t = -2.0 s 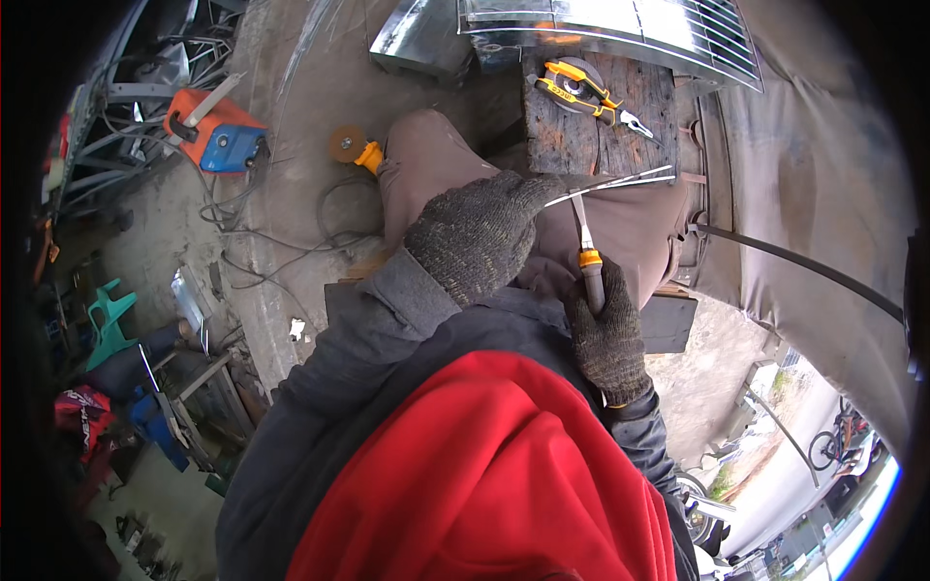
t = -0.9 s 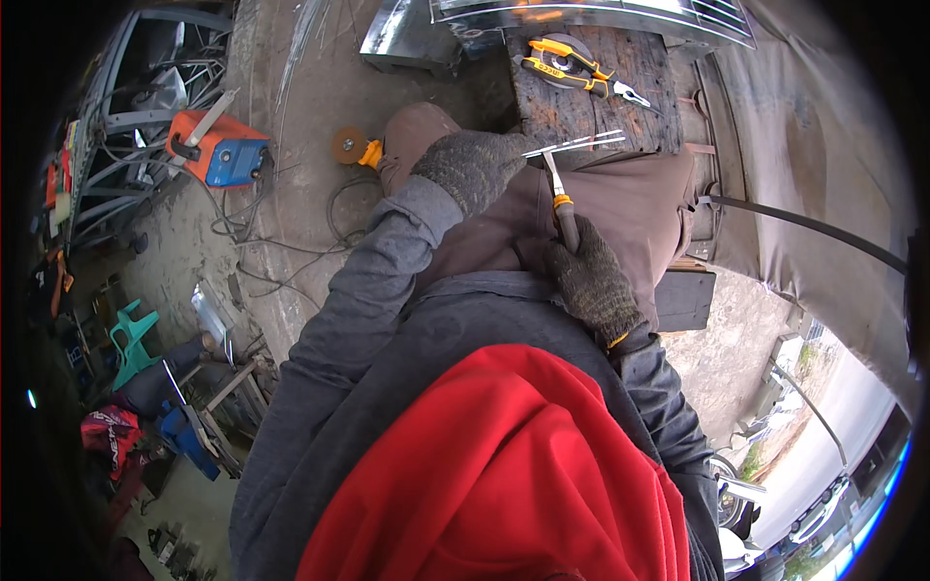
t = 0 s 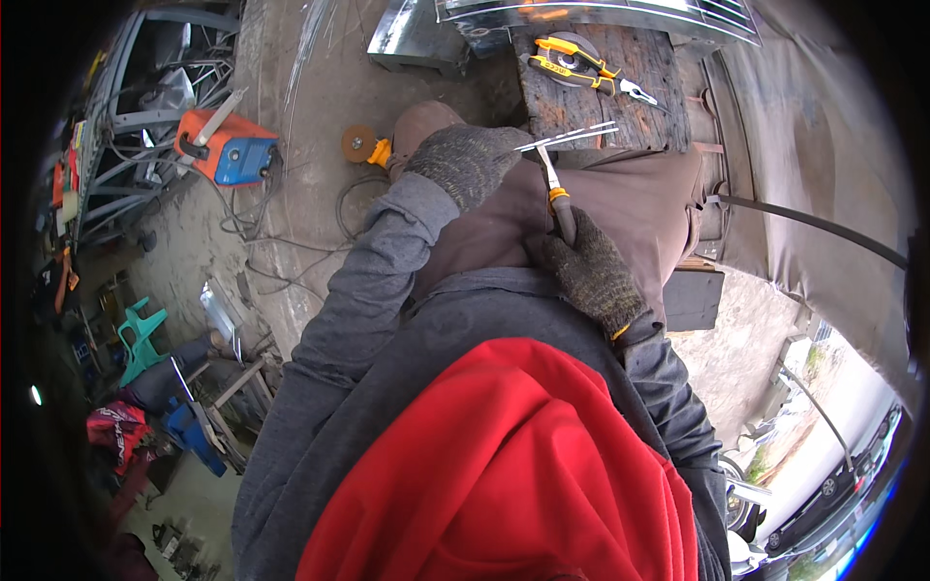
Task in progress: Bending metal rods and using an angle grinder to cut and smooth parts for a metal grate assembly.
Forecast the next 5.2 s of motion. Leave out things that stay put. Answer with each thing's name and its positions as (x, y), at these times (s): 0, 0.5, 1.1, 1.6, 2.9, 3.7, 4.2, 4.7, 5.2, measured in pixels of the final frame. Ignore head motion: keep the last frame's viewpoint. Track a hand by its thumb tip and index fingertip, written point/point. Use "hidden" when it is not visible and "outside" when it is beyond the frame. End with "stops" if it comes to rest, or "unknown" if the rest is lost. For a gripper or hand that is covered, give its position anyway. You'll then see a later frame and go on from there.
U-shaped bent metal rod: (541, 142) (525, 140) (518, 143) (516, 142) (523, 149) (609, 203) (617, 209) (607, 210) (591, 214)
large pliers with yellow and grey handles: (558, 196) (544, 190) (534, 191) (533, 191) (575, 209) (654, 248) (664, 252) (653, 256) (636, 259)
left hand: (507, 156)/(519, 144) (487, 158)/(497, 148) (463, 163)/(466, 159) (474, 162)/(479, 157) (504, 170)/(519, 146) (590, 241)/(617, 194) (592, 233)/(615, 201) (579, 221)/(596, 222) (563, 220)/(585, 232)
right hand: (545, 246)/(556, 220) (535, 243)/(546, 212) (526, 235)/(537, 213) (524, 236)/(535, 212) (575, 262)/(574, 223) (628, 268)/(642, 204) (646, 272)/(658, 199) (634, 275)/(637, 223) (618, 281)/(616, 233)

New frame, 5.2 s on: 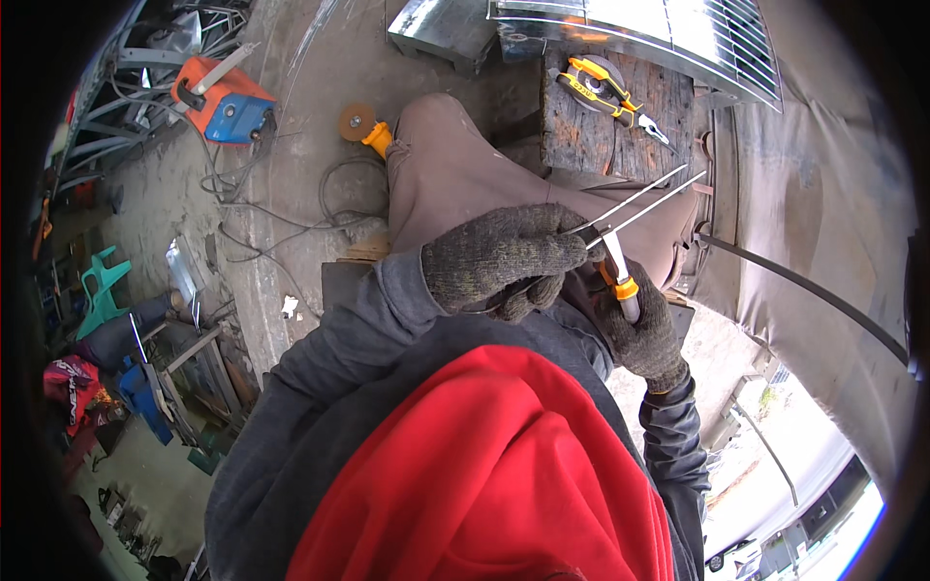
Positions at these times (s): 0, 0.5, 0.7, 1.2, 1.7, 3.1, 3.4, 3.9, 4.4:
U-shaped bent metal rod: (593, 240) (601, 251) (601, 254) (598, 245) (579, 205) (558, 195) stops
large pliers with yellow and grey handles: (623, 288) (630, 297) (630, 299) (627, 296) (600, 262) (577, 254) stops
left hand: (574, 243)/(589, 257) (572, 264)/(587, 263) (575, 271)/(590, 272) (573, 257)/(592, 261) (557, 235)/(564, 201) (520, 235)/(542, 210) (514, 231)/(541, 207) (511, 204)/(523, 216) (554, 225)/(545, 205)
right hand: (603, 306)/(609, 260) (620, 312)/(628, 249) (617, 315)/(627, 252) (603, 309)/(613, 265) (583, 283)/(592, 263) (562, 285)/(570, 258) (562, 284)/(567, 258) (561, 285)/(569, 258) (567, 285)/(577, 259)

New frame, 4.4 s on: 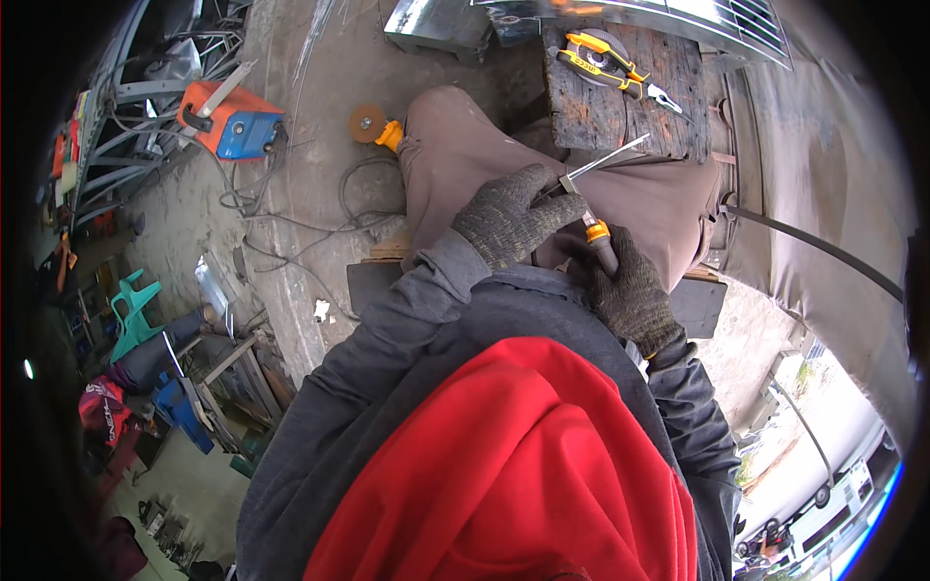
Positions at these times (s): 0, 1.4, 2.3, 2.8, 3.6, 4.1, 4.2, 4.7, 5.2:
U-shaped bent metal rod: (567, 177) (531, 169) (534, 180) (534, 180) (537, 191) (542, 190) (544, 188) (547, 183) (584, 167)
large pliers with yellow and grey handles: (596, 231) (627, 209) (614, 122) stops
left hand: (572, 207)/(562, 187) (508, 169)/(521, 183) (504, 159)/(509, 202) (494, 133)/(511, 127) (506, 114)/(523, 123) (504, 115)/(525, 117) (500, 108)/(527, 106) (530, 107)/(551, 114) (572, 214)/(601, 197)
right hand: (592, 268)/(600, 240) (615, 248)/(620, 220) (623, 163)/(646, 123) (568, 243)/(566, 224) (558, 250)/(568, 237) (565, 245)/(572, 230) (565, 249)/(568, 232) (555, 261)/(557, 230) (560, 248)/(569, 222)

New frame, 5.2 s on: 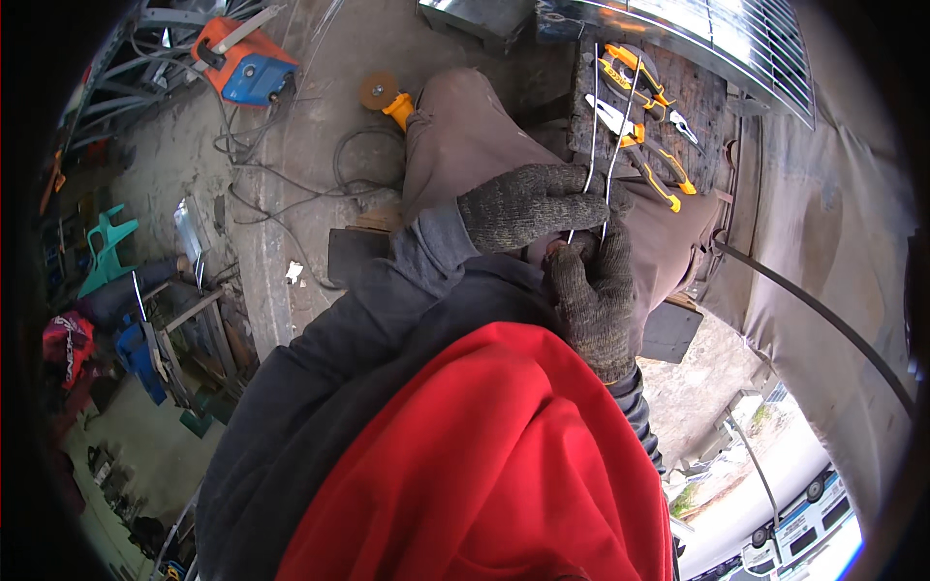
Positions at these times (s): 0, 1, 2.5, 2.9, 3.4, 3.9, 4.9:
U-shaped bent metal rod: (597, 174) (566, 159) (573, 154) (566, 156) (574, 163) (576, 164) (564, 179)
large pliers with yellow and grey handles: (635, 138) (645, 161) (593, 222) (587, 221) (593, 232) (594, 235) (584, 242)
left hand: (576, 218)/(606, 207) (555, 181)/(577, 168) (545, 177)/(557, 150) (543, 176)/(550, 150) (555, 184)/(559, 159) (543, 190)/(560, 160) (575, 213)/(556, 183)
right hand: (558, 249)/(571, 225) (640, 202)/(640, 194) (587, 274)/(593, 268) (585, 271)/(595, 250) (583, 278)/(593, 244) (583, 290)/(593, 248) (570, 274)/(580, 252)

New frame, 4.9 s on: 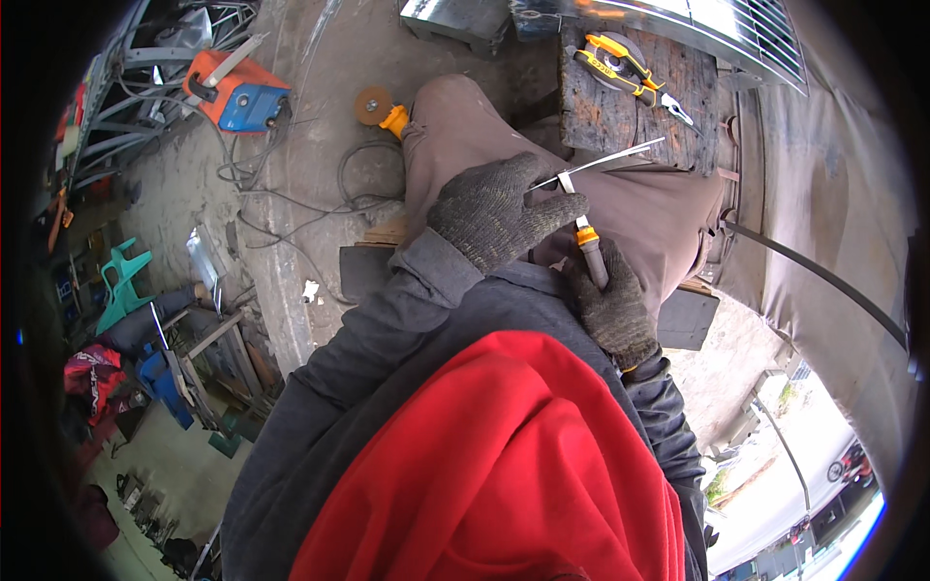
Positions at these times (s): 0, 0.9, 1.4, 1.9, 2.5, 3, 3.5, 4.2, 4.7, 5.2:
U-shaped bent metal rod: (559, 176) (542, 182) (534, 184) (518, 172) (533, 170) (561, 193) (570, 207) (569, 217) (569, 218) (566, 202)
large pliers with yellow and grey handles: (586, 237) (570, 237) (563, 236) (593, 229) (596, 235) (602, 253) (610, 260) (614, 268) (613, 270) (596, 266)
left hand: (573, 210)/(551, 181) (549, 215)/(535, 201) (540, 213)/(527, 205) (490, 167)/(510, 174) (521, 188)/(546, 183) (542, 220)/(562, 203) (554, 220)/(571, 222) (551, 218)/(569, 232) (545, 218)/(563, 237) (553, 216)/(550, 200)
right hand: (576, 270)/(585, 247) (568, 270)/(576, 243) (563, 264)/(571, 235) (581, 272)/(578, 258) (581, 276)/(582, 257) (587, 290)/(599, 248) (597, 286)/(605, 251) (601, 290)/(610, 244) (598, 291)/(609, 243) (579, 300)/(589, 264)

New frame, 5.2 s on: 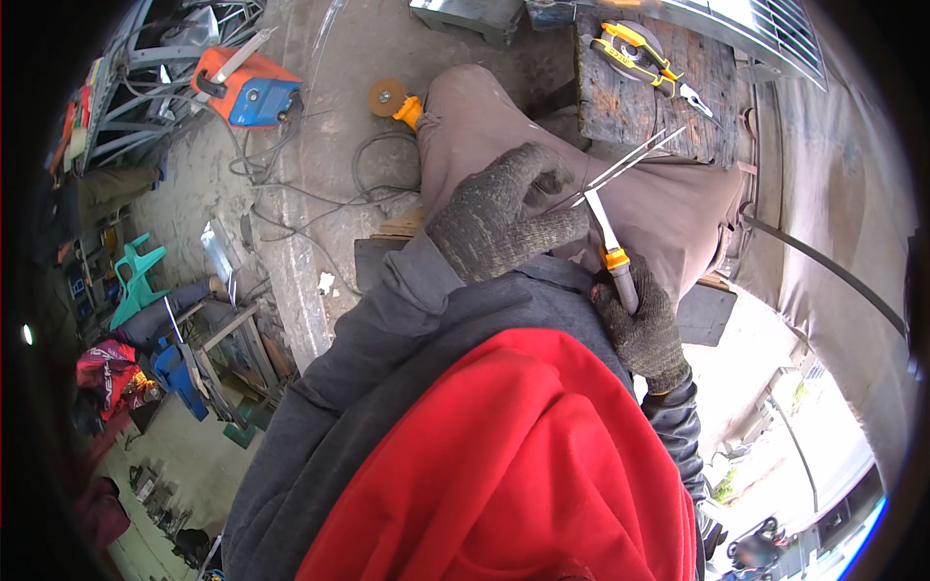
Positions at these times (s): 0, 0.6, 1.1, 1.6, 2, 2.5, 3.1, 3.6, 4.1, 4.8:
U-shaped bent metal rod: (586, 195) (591, 187) (588, 186) (583, 190) (575, 185) (566, 176) (530, 163) (550, 153) (582, 168) (606, 197)
large pliers with yellow and grey handles: (616, 260) (612, 254) (609, 255) (605, 253) (597, 248) (591, 235) (637, 114) (633, 97) stops
left hand: (573, 209)/(570, 192) (564, 216)/(574, 189) (572, 209)/(569, 185) (581, 216)/(569, 199) (580, 213)/(561, 198) (562, 195)/(550, 188) (514, 160)/(531, 158) (552, 185)/(560, 143) (578, 194)/(592, 165) (596, 221)/(611, 220)
right hand: (598, 295)/(609, 258) (596, 293)/(604, 268) (597, 286)/(614, 250) (595, 287)/(610, 248) (594, 283)/(605, 247) (590, 275)/(600, 244) (640, 150)/(656, 107) (644, 141)/(660, 102) (671, 120)/(644, 110) (685, 161)/(645, 168)

